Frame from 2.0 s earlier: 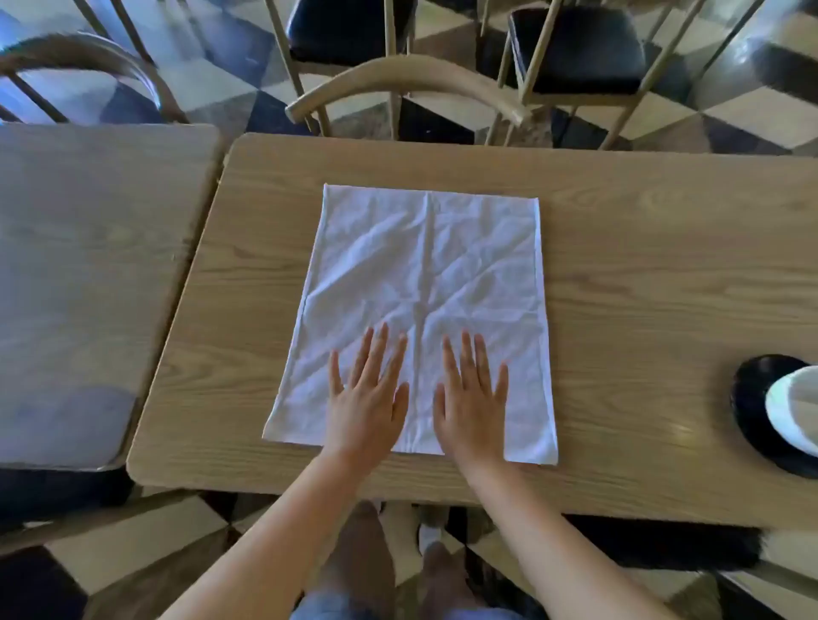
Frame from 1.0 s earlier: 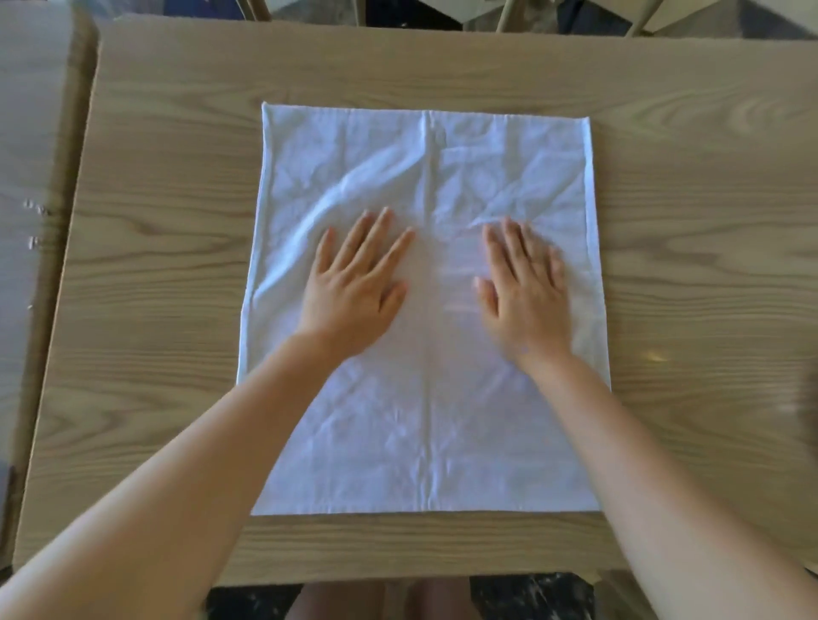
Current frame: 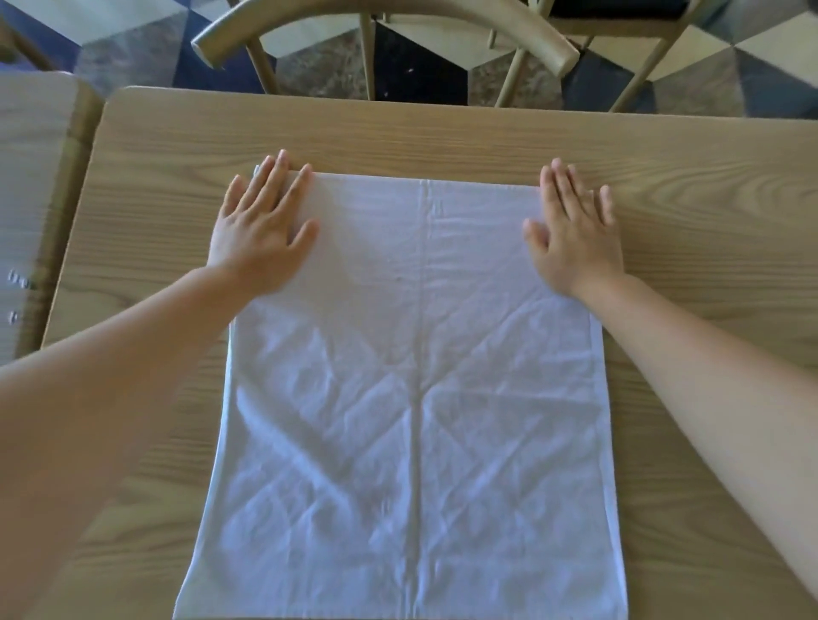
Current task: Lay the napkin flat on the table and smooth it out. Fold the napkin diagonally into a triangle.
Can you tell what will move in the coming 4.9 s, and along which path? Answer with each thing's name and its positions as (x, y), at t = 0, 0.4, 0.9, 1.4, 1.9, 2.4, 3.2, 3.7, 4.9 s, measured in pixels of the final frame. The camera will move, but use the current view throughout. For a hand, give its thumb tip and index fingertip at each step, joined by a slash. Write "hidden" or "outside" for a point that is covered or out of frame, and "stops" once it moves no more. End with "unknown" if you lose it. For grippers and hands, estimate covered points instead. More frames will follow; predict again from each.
white cloth napkin: (417, 387) (417, 387) (417, 387) (415, 389) (387, 356) (364, 339) (370, 338) (379, 310) (362, 341)
left hand: (313, 218)/(301, 164) (438, 412)/(422, 351) (558, 590)/(537, 507) outside/(552, 543) (365, 522)/(372, 524) (243, 368)/(239, 373) (231, 352)/(222, 333) (278, 502)/(270, 439) (305, 290)/(281, 230)
right hand: (532, 218)/(551, 169) (542, 511)/(524, 438) outside/(589, 563) (637, 581)/(611, 582) (470, 389)/(466, 389) (295, 225)/(301, 226) (288, 226)/(287, 195) (332, 432)/(327, 365) (542, 278)/(573, 229)

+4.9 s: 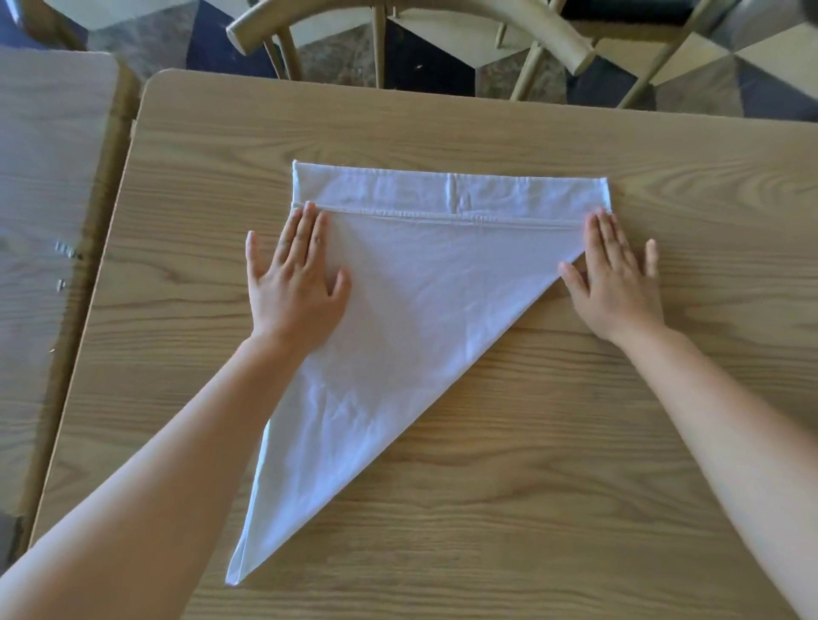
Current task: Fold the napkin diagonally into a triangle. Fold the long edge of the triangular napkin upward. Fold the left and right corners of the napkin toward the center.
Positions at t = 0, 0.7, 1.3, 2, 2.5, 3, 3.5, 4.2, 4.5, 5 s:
white cloth napkin: (390, 320) (401, 312) (383, 334) (392, 335) (388, 333) (403, 322) (415, 340) (463, 467) (454, 475) (422, 451)
left hand: (338, 269)/(317, 212) (366, 201)/(360, 162) (335, 210)/(345, 212) (447, 257)/(447, 205) (371, 248)/(345, 190) (376, 205)/(315, 177) (416, 243)/(369, 188) (517, 373)/(504, 297) (499, 365)/(480, 299) (469, 369)/(450, 297)
right hand: (561, 264)/(591, 218) (550, 200)/(543, 175) (609, 228)/(572, 216) (459, 241)/(461, 199) (544, 235)/(562, 191) (566, 226)/(589, 184) (604, 274)/(608, 279) outside/(723, 606) outside/(692, 588) (505, 353)/(506, 365)

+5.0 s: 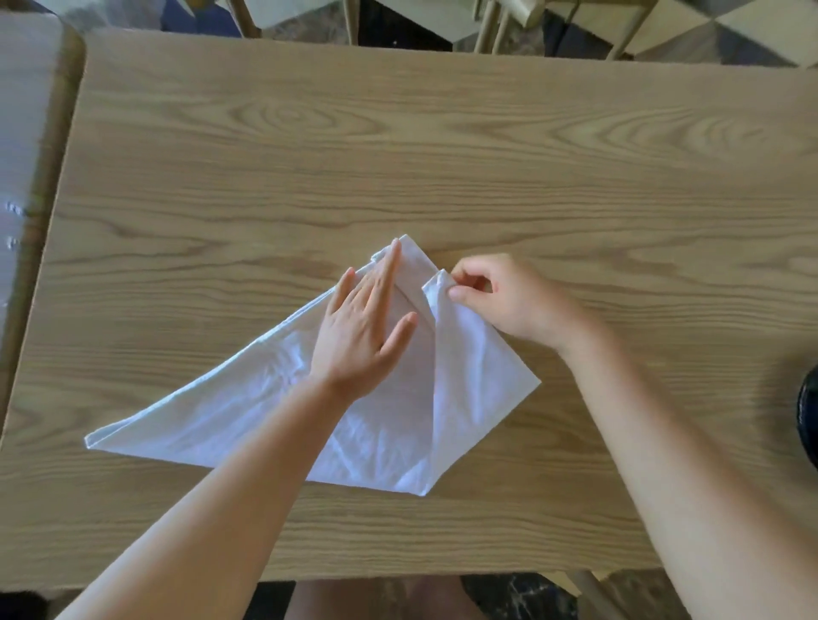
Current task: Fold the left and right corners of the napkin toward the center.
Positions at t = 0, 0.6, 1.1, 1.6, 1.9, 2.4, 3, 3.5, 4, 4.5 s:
white cloth napkin: (371, 390) (356, 386) (351, 384) (349, 389) (354, 382) (381, 379) (354, 373) (334, 397) (349, 408) (396, 359)
left hand: (412, 308)/(390, 238) (411, 315)/(406, 261) (411, 309)/(413, 265) (411, 313)/(414, 271) (413, 314)/(415, 270) (365, 369)/(352, 310) (154, 444)/(129, 406) (129, 446)/(129, 446) (248, 379)/(302, 374) (364, 355)/(359, 299)
right hand: (446, 291)/(448, 303) (413, 236)/(416, 245) (417, 349)/(435, 292) (413, 453)/(405, 392) (394, 536)/(374, 469) (402, 487)/(385, 429) (316, 435)/(307, 375) (284, 437)/(279, 373) (323, 340)/(329, 358) (399, 240)/(394, 234)

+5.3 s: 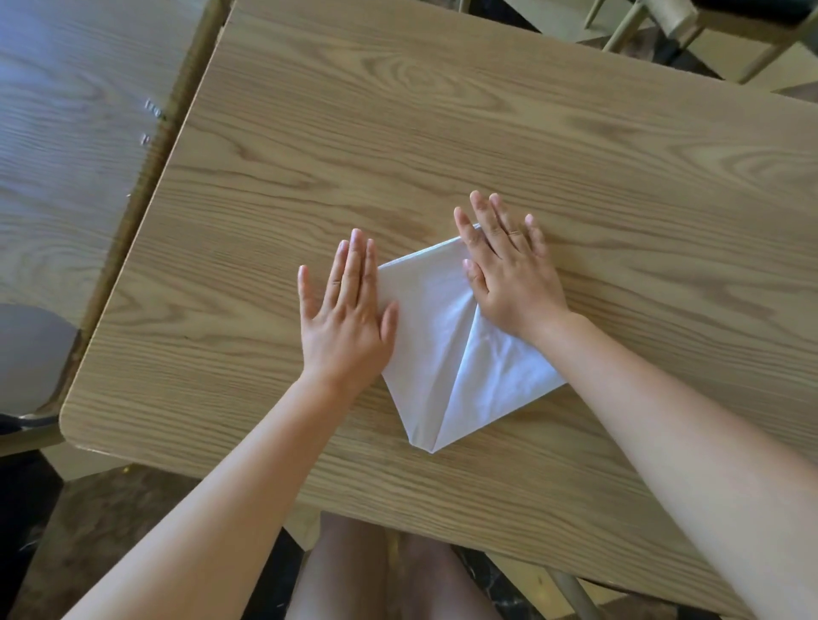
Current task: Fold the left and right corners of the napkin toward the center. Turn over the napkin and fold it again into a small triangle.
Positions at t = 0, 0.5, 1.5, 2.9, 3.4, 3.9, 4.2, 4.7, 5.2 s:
white cloth napkin: (458, 332) (453, 331) (468, 333) (504, 289) (491, 390) (490, 392) (492, 392) (496, 390) (518, 345)
left hand: (391, 302)/(362, 244) (463, 413)/(452, 342) (436, 264)/(429, 250) (508, 373)/(512, 290) (485, 488)/(501, 395) (405, 437)/(421, 391) (416, 400)/(419, 411) (426, 409)/(436, 411) (452, 334)/(454, 327)
right hand: (471, 260)/(464, 209) (470, 259)/(462, 208) (521, 280)/(533, 280) (512, 322)/(523, 265) (498, 429)/(512, 365) (530, 484)/(524, 449) (555, 452)/(531, 455) (568, 444)/(536, 438) (591, 374)/(585, 376)

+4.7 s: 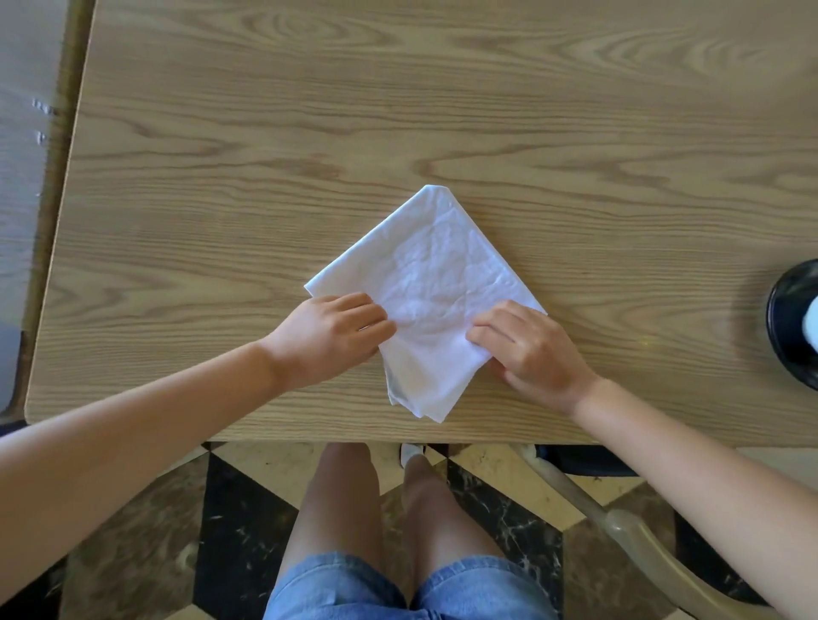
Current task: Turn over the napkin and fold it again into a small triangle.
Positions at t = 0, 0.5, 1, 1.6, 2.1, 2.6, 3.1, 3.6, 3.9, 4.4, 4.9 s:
white cloth napkin: (429, 299) (433, 248) (434, 255) (434, 256) (432, 255) (436, 254) (442, 261) (456, 248) (437, 241) (413, 254) (407, 254)
left hand: (371, 330)/(380, 330) (371, 251)/(373, 245) (378, 234)/(374, 233) (425, 262)/(437, 213) (408, 261)/(419, 217) (381, 267)/(387, 213) (444, 180)/(453, 235) (415, 151)/(454, 220) (432, 164)/(440, 218) (419, 207)/(420, 209) (391, 184)/(382, 166)
right hand: (503, 332)/(474, 334) (501, 258)/(501, 265) (499, 257)/(502, 269) (443, 256)/(451, 206) (450, 264)/(455, 216) (485, 289)/(497, 230) (513, 297)/(530, 296) (551, 230)/(558, 227) (503, 218)/(510, 207) (385, 286)/(379, 291) (413, 278)/(396, 256)

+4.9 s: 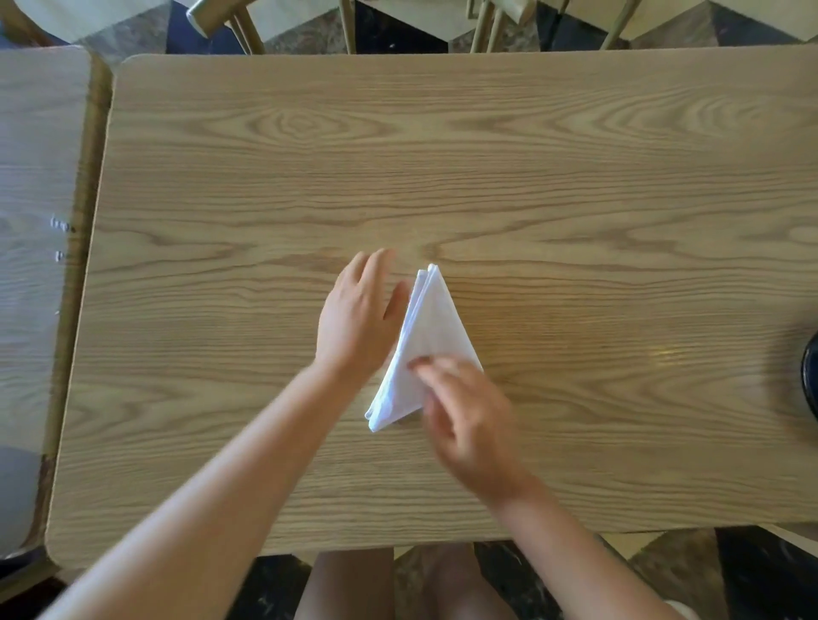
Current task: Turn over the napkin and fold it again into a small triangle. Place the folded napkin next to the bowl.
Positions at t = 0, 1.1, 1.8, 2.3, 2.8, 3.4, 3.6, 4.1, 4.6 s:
white cloth napkin: (426, 352) (430, 366) (434, 373) (451, 374) (568, 388) outside outside outside outside
left hand: (404, 282)/(393, 260) (414, 398)/(407, 349) (410, 367)/(406, 347) (442, 365)/(442, 362) (544, 410)/(549, 384) outside outside outside outside
right hand: (435, 381)/(415, 356) (430, 361)/(413, 312) (441, 381)/(442, 320) (478, 375)/(471, 320) (630, 373)/(633, 363) outside outside outside outside

